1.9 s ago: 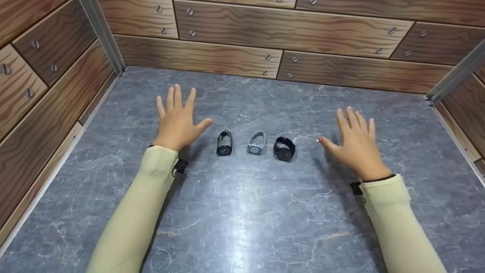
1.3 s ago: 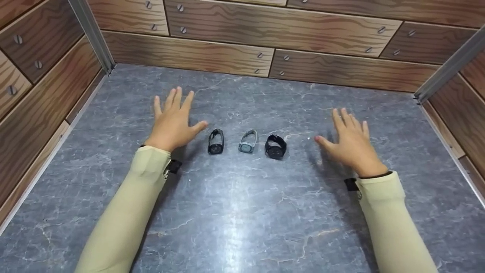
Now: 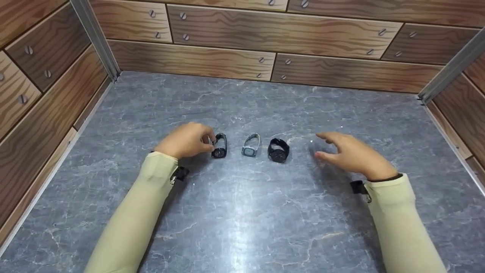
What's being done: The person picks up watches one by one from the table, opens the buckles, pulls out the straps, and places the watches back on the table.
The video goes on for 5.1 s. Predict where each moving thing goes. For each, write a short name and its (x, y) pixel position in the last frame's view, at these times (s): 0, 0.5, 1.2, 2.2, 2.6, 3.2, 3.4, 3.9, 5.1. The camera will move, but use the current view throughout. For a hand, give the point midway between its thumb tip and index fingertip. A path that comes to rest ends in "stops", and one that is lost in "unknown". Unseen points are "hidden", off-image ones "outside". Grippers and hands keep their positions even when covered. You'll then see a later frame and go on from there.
slim black wristwatch: (220, 146) (220, 147) (222, 147) (226, 138) (233, 132) (246, 119) (249, 112) (260, 113) (287, 127)
left hand: (222, 149) (224, 153) (223, 157) (227, 147) (234, 141) (246, 133) (249, 127) (258, 130) (282, 142)
right hand: (320, 148) (320, 149) (322, 151) (323, 148) (324, 143) (326, 139) (326, 138) (319, 137) (303, 127)

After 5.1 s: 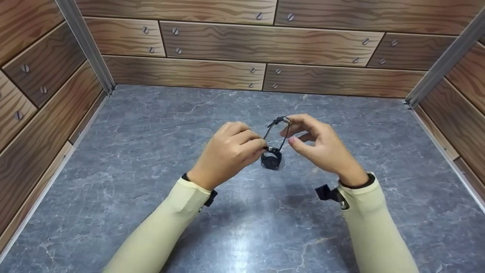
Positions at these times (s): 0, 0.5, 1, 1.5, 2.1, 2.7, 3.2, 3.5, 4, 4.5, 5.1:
slim black wristwatch: (277, 134) (279, 137) (280, 138) (274, 140) (271, 141) (271, 142) (268, 147) (270, 144) (270, 147) (270, 148) (274, 144)
left hand: (272, 149) (275, 152) (276, 142) (275, 147) (270, 147) (273, 144) (282, 150) stops
right hand: (292, 134) (293, 137) (295, 137) (290, 142) (287, 142) (289, 144) (286, 148) (286, 149) (283, 154) (283, 154) (287, 152)

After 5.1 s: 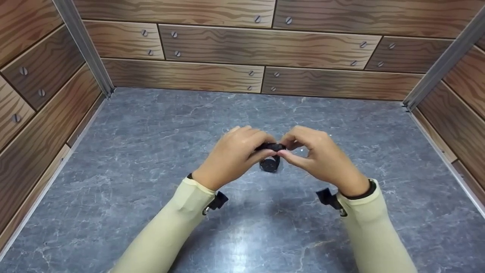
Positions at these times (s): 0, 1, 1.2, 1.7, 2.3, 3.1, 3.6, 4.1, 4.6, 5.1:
left hand: (281, 153) (283, 148) (281, 148) (282, 151) (282, 151) (281, 151) (280, 149) (277, 147) (274, 146) (273, 147)

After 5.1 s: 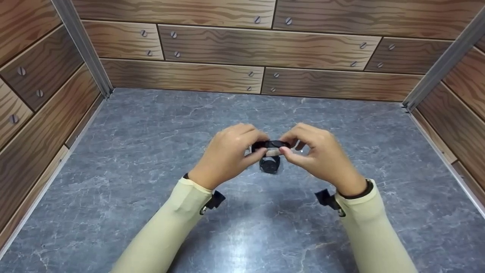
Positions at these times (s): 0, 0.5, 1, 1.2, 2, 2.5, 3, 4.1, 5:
left hand: (273, 148) (271, 146) (269, 148) (269, 150) (276, 155) (274, 157) (276, 157) (280, 154) (280, 155)

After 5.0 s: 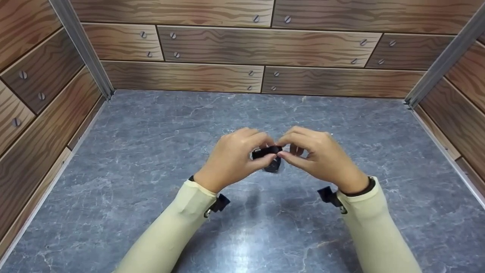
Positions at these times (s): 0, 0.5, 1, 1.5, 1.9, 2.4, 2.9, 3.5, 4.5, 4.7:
slim black wristwatch: (268, 152) (271, 158) (267, 164) (266, 169) (266, 171) (269, 175) (270, 173) (270, 163) stops
left hand: (280, 153) (283, 155) (283, 157) (283, 163) (283, 163) (285, 165) (284, 161) stops
right hand: (284, 155) (288, 155) (288, 157) (285, 164) (288, 163) (291, 165) (293, 162) (292, 158) stops

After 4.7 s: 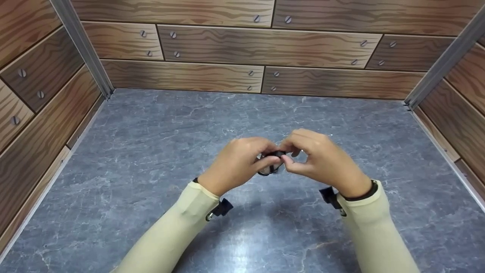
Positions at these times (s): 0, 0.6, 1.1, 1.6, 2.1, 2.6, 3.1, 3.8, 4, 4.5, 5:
right hand: (289, 159) (290, 155) (285, 155) (286, 151) (287, 154) (296, 152) (296, 150) (289, 152) (287, 153) stops

